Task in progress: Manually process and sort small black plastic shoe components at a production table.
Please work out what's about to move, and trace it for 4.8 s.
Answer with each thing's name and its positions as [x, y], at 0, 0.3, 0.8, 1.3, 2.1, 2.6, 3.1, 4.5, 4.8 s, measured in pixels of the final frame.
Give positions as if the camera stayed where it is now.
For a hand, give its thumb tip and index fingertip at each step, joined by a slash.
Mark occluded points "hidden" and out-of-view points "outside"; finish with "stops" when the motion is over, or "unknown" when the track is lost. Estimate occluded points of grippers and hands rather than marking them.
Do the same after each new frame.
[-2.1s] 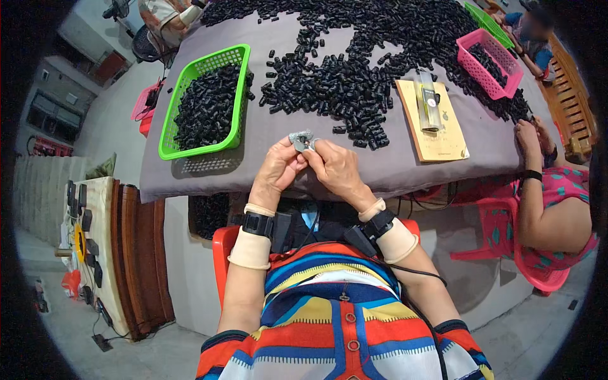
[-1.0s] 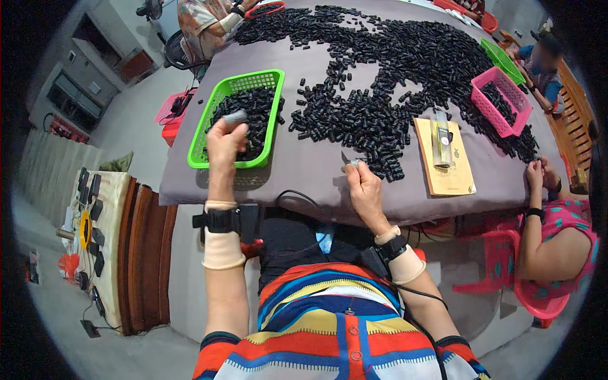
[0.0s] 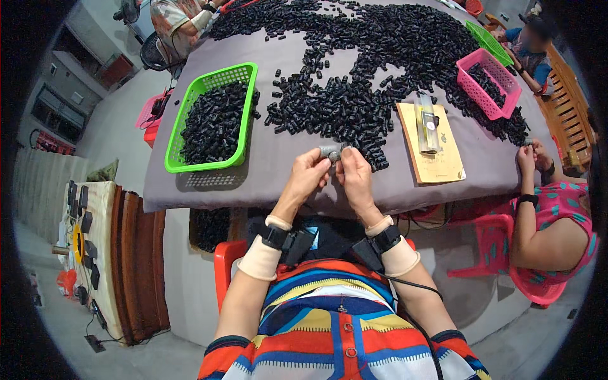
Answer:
small trimming knife with blue-taped handle: [343, 151] [338, 154] [325, 160] [315, 169] [332, 160] [332, 160] [319, 167] [313, 171] [314, 171]
small black plastic shoe component: [333, 158] [329, 161] [313, 161] [308, 162] [316, 167] [316, 167] [310, 163] stops
left hand: [330, 162]/[334, 159] [327, 166]/[329, 163] [308, 160]/[314, 154] [305, 164]/[309, 153] [311, 167]/[316, 158] [312, 165]/[318, 157] [303, 163]/[310, 154] stops
right hand: [348, 150]/[342, 166] [340, 152]/[338, 169] [328, 163]/[335, 173] [318, 174]/[326, 176] [323, 164]/[334, 167] [322, 164]/[334, 167] [324, 168]/[332, 175] [317, 174]/[325, 176] [317, 173]/[324, 177]

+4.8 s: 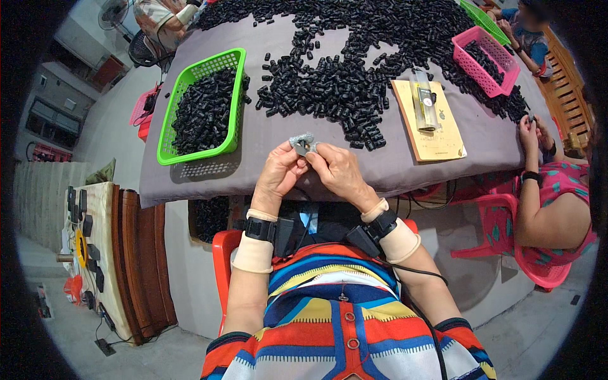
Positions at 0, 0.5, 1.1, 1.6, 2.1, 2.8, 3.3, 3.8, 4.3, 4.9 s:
small trimming knife with blue-taped handle: [309, 152] [308, 150] [309, 151] [324, 142] [326, 137] [323, 140] [322, 139] [319, 140] [308, 153] [307, 152]
left hand: [299, 146]/[305, 139] [299, 147]/[305, 140] [300, 145]/[305, 139] [294, 144]/[298, 135] [270, 114]/[271, 103] [304, 127]/[298, 121] [304, 142]/[302, 139] [298, 145]/[302, 137] stops
right hand: [312, 154]/[320, 158] [310, 153]/[318, 156] [311, 155]/[319, 158] [326, 144]/[332, 155] [326, 141]/[332, 151] [325, 143]/[331, 153] [324, 141]/[332, 152] [323, 141]/[332, 154] [312, 157]/[321, 160] [312, 156]/[321, 160]

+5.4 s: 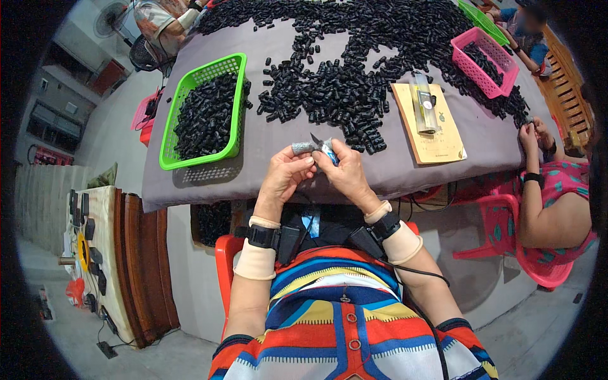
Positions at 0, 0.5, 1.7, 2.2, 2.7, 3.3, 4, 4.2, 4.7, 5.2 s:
small trimming knife with blue-taped handle: [325, 148] [320, 156] [309, 158] [308, 158] [308, 157] [307, 157] [307, 160] [308, 159] [318, 151] [318, 150]
small black plastic shoe component: [312, 155] [307, 151] [301, 151] [302, 150] [302, 150] [302, 150] [304, 152] [304, 151] [298, 154] hidden
left hand: [310, 159]/[312, 148] [302, 151]/[303, 144] [296, 153]/[302, 143] [299, 152]/[303, 142] [299, 153]/[304, 143] [300, 154]/[305, 146] [298, 155]/[304, 147] [299, 154]/[304, 147] [294, 151]/[298, 143] [269, 115]/[270, 108]
right hand: [318, 153]/[331, 158] [314, 158]/[328, 163] [313, 162]/[322, 164] [313, 162]/[322, 164] [312, 162]/[319, 163] [311, 160]/[319, 163] [312, 163]/[320, 166] [312, 161]/[320, 165] [320, 154]/[329, 162] [319, 153]/[330, 161]

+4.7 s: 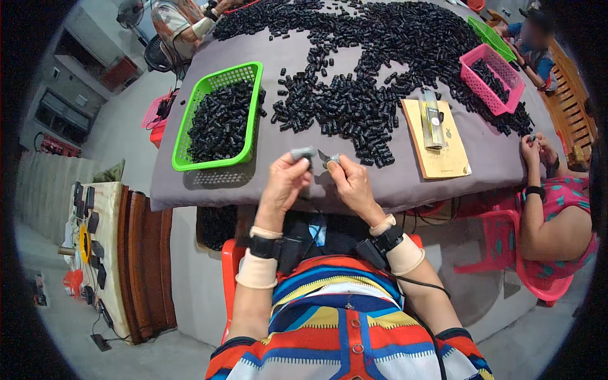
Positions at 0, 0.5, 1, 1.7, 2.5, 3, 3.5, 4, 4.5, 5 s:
small trimming knife with blue-taped handle: [329, 161] [329, 159] [326, 160] [329, 157] [318, 167] [321, 165] [324, 160] [318, 168] stops
small black plastic shoe component: hidden hidden [299, 126] [308, 151] [312, 159] stops
left hand: [306, 160]/[309, 152] [282, 123]/[284, 116] [302, 128]/[295, 124] [307, 151]/[311, 149] [307, 163]/[313, 152] stops
right hand: [331, 164]/[338, 172] [330, 163]/[339, 171] [328, 165]/[336, 171] [331, 160]/[340, 169] [323, 171]/[331, 175] [324, 169]/[332, 172] [327, 165]/[334, 170] [322, 171]/[331, 175] stops

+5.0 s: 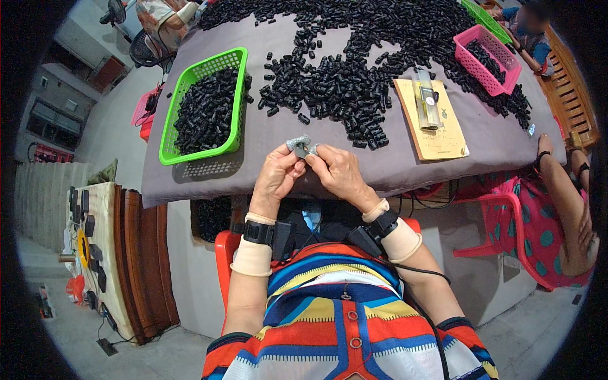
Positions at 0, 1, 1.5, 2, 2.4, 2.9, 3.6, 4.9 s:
small trimming knife with blue-taped handle: [308, 154] [307, 154] [307, 152] [308, 155] [309, 151] [316, 146] [321, 142] [307, 152]
small black plastic shoe component: [303, 119] [303, 119] [303, 119] [303, 119] [303, 119] [303, 119] [309, 117] [300, 143]
left hand: [298, 149]/[303, 141] [298, 150]/[304, 142] [298, 151]/[305, 144] [298, 151]/[305, 143] [299, 152]/[304, 143] [220, 107]/[210, 95] [304, 122]/[305, 119] [298, 148]/[300, 134]
right hand: [312, 157]/[321, 161] [312, 158]/[321, 162] [311, 156]/[319, 159] [312, 158]/[321, 161] [315, 155]/[322, 158] [319, 149]/[329, 156] [323, 147]/[332, 154] [312, 157]/[321, 160]

